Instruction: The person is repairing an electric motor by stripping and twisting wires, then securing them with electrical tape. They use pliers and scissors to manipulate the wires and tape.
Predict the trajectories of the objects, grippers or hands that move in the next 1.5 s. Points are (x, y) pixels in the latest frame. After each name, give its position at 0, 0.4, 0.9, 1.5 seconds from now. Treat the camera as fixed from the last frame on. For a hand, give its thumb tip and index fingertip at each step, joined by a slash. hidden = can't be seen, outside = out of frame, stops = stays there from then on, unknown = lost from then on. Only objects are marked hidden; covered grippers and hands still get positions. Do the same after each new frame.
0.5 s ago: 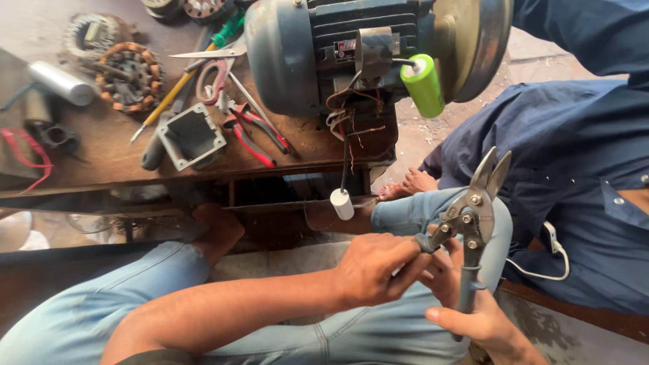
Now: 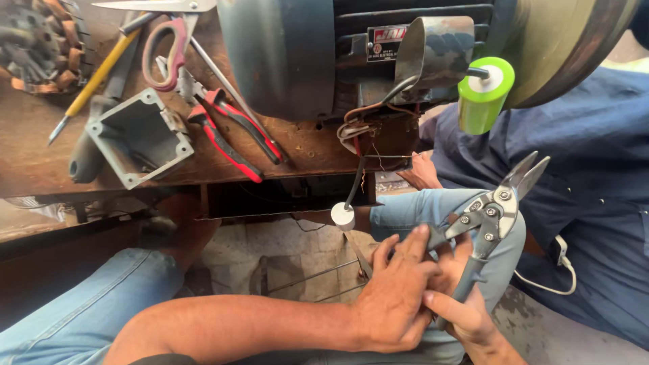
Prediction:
metal tin snips with grey handles: (487, 223) (457, 218) (443, 200) (444, 213)
left hand: (430, 308)/(434, 269) (382, 175)/(396, 182) (380, 167)/(394, 170) (379, 183)/(391, 176)
right hand: (432, 300)/(449, 223) (488, 275)/(489, 207) (481, 253)/(470, 184) (481, 264)/(473, 209)

